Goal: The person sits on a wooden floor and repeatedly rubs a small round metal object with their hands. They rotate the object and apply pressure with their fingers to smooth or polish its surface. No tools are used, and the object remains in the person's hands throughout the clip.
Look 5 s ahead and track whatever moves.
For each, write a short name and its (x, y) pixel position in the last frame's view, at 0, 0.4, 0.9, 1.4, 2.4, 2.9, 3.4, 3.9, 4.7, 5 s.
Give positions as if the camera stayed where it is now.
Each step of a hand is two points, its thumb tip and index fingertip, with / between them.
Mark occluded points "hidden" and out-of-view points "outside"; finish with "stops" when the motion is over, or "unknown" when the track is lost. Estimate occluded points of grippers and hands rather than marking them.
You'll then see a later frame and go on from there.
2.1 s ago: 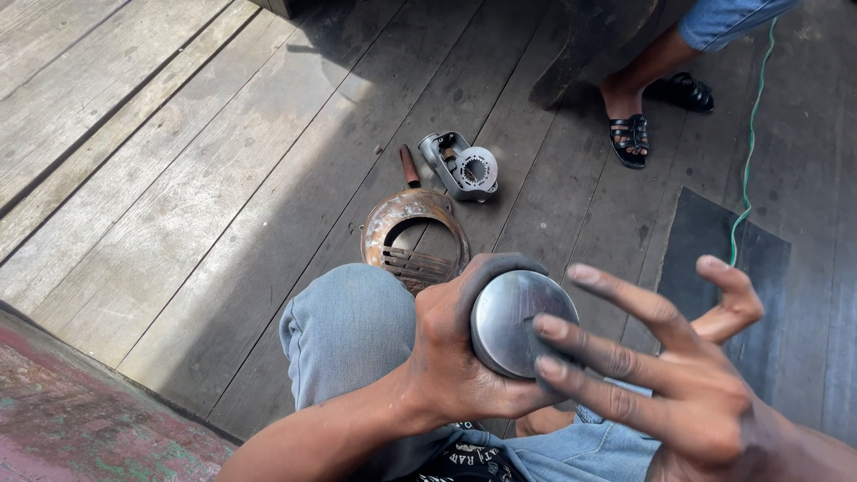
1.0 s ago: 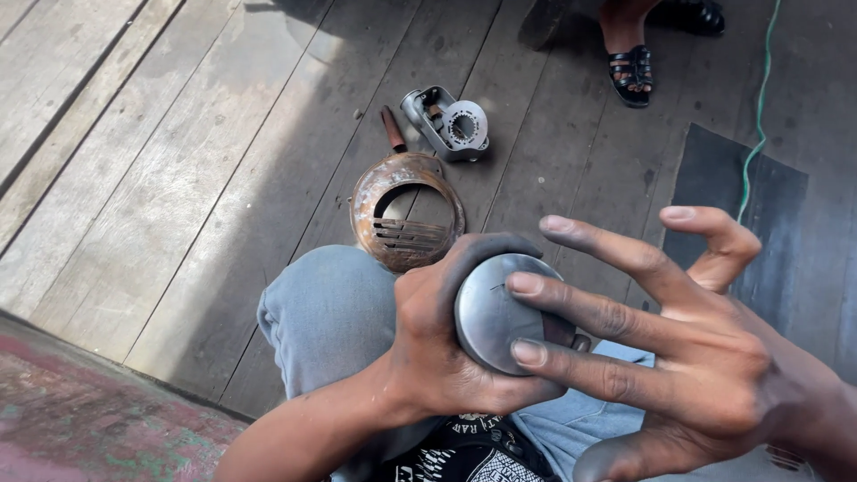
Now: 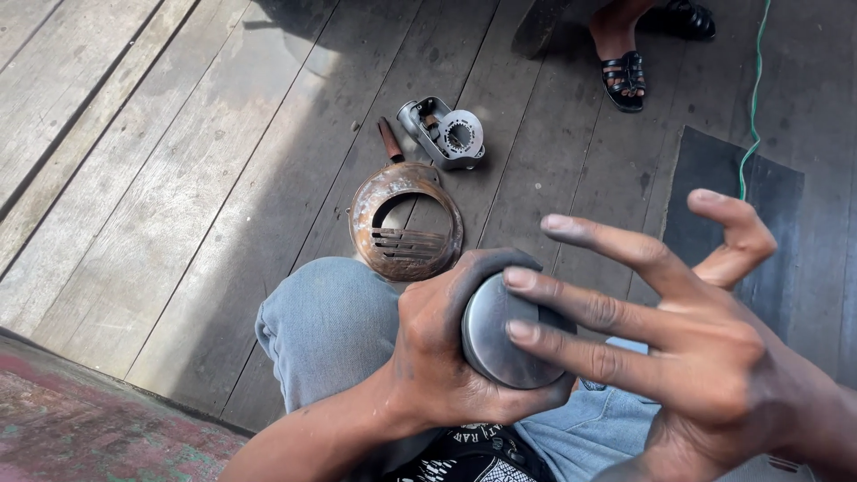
small dark sandpaper piece: (549, 316) (540, 299) (538, 341) (541, 345) (526, 289) (552, 324) (547, 353) (536, 297) (545, 317) (555, 364)
right hand: outside/(517, 327) outside/(512, 313) outside/(516, 345) outside/(522, 346) (595, 474)/(515, 314) outside/(525, 336) (637, 473)/(530, 362) (579, 468)/(524, 325) (596, 479)/(532, 335) (661, 460)/(537, 364)

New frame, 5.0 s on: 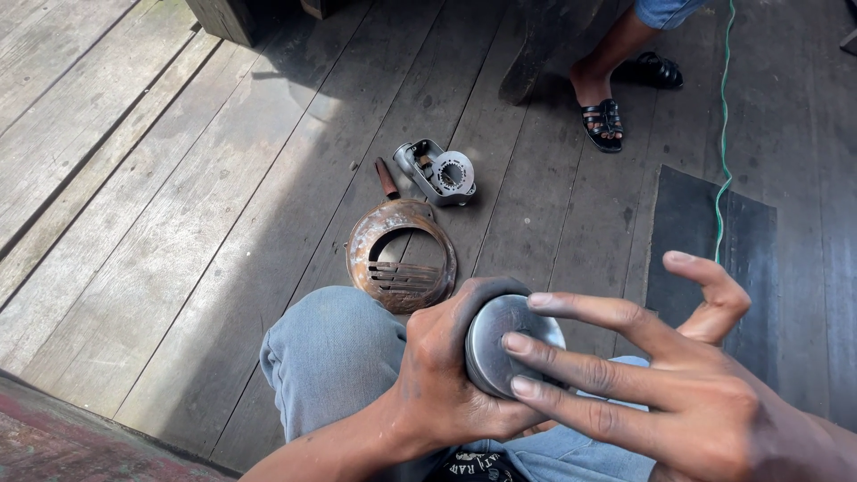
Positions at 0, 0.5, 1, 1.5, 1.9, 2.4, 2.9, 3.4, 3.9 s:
round metal piston: (514, 347) (502, 344) (515, 346) (507, 335) (500, 330) (501, 331) stops
small dark sandpaper piece: (534, 372) (519, 345) (514, 321) (520, 321) (519, 309) (519, 330) (518, 332) (513, 319) (516, 317)
left hand: (561, 385)/(522, 294) (560, 392)/(510, 298) (553, 379)/(527, 295) (547, 364)/(521, 289) stops
right hand: (623, 447)/(520, 375) (582, 444)/(506, 353) (565, 481)/(505, 339) outside/(512, 340) (560, 465)/(512, 332) outside/(521, 355) outside/(516, 360) (546, 477)/(512, 345) (559, 481)/(512, 342)

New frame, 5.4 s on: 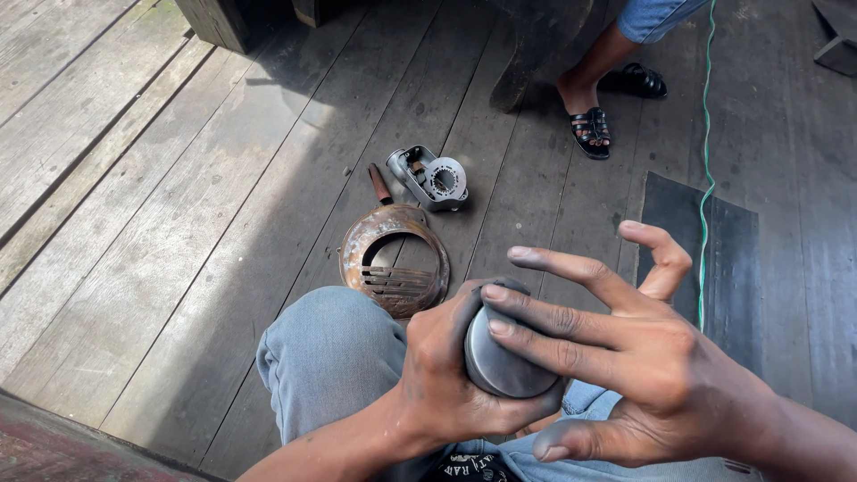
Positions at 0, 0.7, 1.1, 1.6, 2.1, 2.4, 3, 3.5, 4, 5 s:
round metal piston: (512, 348) (492, 340) (488, 333) (489, 328) (461, 315) (478, 326) (492, 336) (507, 352) (512, 353) (525, 363)
small dark sandpaper piece: (506, 312) (516, 317) (511, 316) (510, 302) (513, 303) (508, 302) (521, 319) (525, 331) (538, 350) (537, 343)
left hand: (553, 375)/(515, 300) (542, 360)/(503, 294) (538, 355)/(502, 290) (544, 351)/(502, 287) (522, 334)/(487, 274) (540, 350)/(499, 284) (550, 368)/(509, 293) (551, 380)/(522, 297) (569, 383)/(530, 305) (568, 389)/(529, 308)
right hand: (545, 455)/(500, 332) (568, 463)/(508, 338) (567, 465)/(507, 335) (561, 453)/(504, 326) (572, 471)/(510, 335) (566, 462)/(507, 327) (578, 451)/(512, 340) (576, 462)/(518, 351) (599, 420)/(543, 343) (610, 462)/(532, 365)

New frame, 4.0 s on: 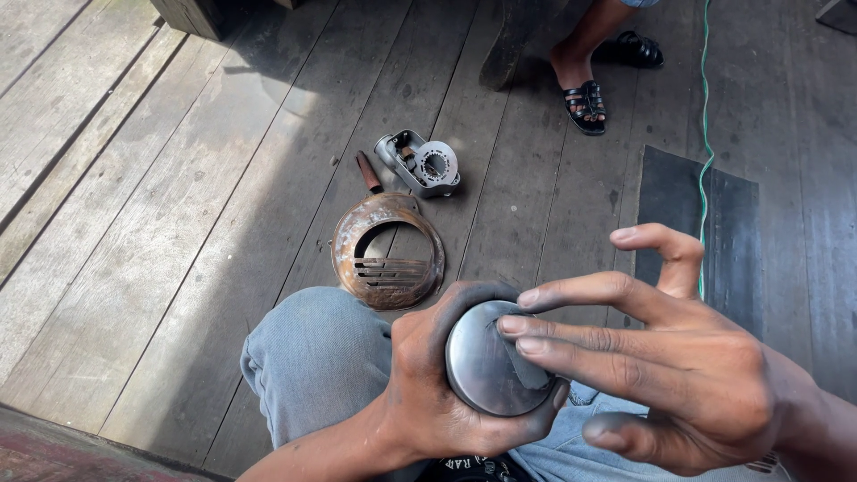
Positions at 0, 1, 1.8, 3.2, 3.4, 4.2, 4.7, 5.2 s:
round metal piston: (499, 357) (514, 368) (517, 376) (506, 361) (502, 361) (500, 357) (511, 355) (507, 344)
small dark sandpaper piece: (526, 356) (525, 347) (520, 361) (513, 398) (526, 371) (527, 312) (526, 306) (549, 295)
left hand: (561, 387)/(518, 305) (560, 394)/(516, 308) (534, 369)/(513, 311) (533, 382)/(507, 302) (541, 378)/(508, 301) (560, 393)/(511, 294) (548, 401)/(512, 287) (536, 368)/(511, 277)
right hand: (594, 432)/(531, 348) (605, 480)/(522, 370) outside/(514, 365) outside/(513, 400) outside/(519, 375) (582, 460)/(532, 329) (564, 401)/(533, 322) (578, 349)/(553, 313)

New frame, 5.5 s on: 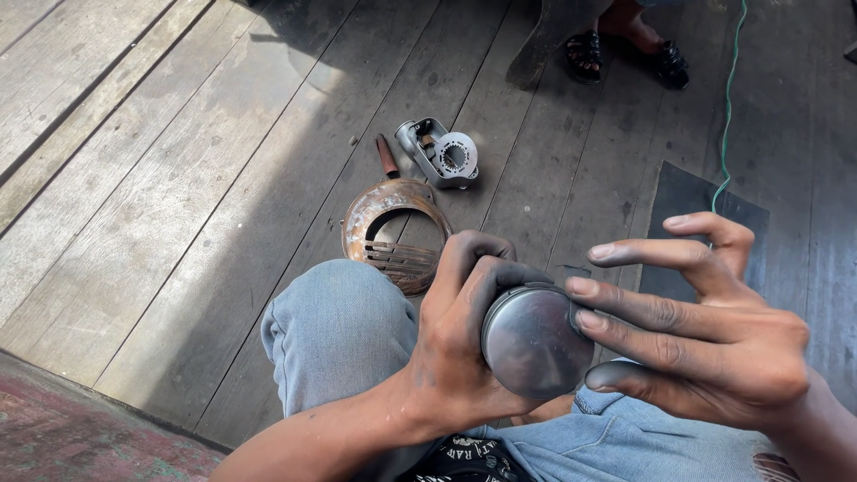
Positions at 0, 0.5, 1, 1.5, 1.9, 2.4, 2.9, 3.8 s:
round metal piston: (537, 341) (535, 340) (541, 343) (541, 343) (543, 343) (544, 338) (547, 345) (556, 361)
small dark sandpaper piece: (581, 307) (567, 314) (558, 353) (555, 350) (550, 361) (562, 297) (561, 339) (580, 369)
left hand: (575, 371)/(541, 283) (575, 363)/(538, 291) (565, 351)/(546, 292) (568, 360)/(550, 273) (563, 343)/(549, 295) (571, 342)/(556, 273) (581, 367)/(546, 245) (584, 365)/(572, 271)
right hand: (596, 382)/(582, 319) (570, 429)/(564, 340) (593, 474)/(542, 365) outside/(546, 369) (610, 455)/(545, 375) (600, 435)/(558, 313) outside/(546, 365) (652, 473)/(559, 385)

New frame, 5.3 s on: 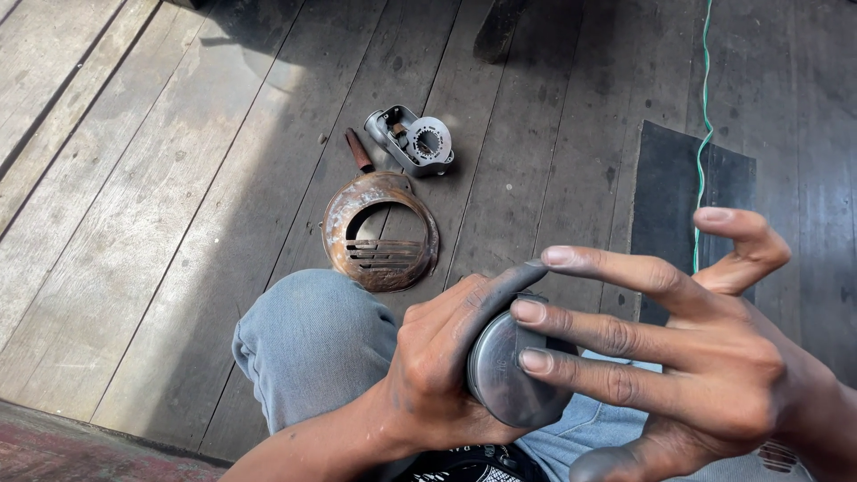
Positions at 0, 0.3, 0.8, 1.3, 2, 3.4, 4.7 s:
small dark sandpaper piece: (546, 341) (547, 358) (533, 378) (543, 362) (533, 377) (532, 378) (533, 385)
right hand: outside/(523, 353) outside/(520, 376) outside/(519, 394) outside/(524, 382) outside/(521, 392) stops

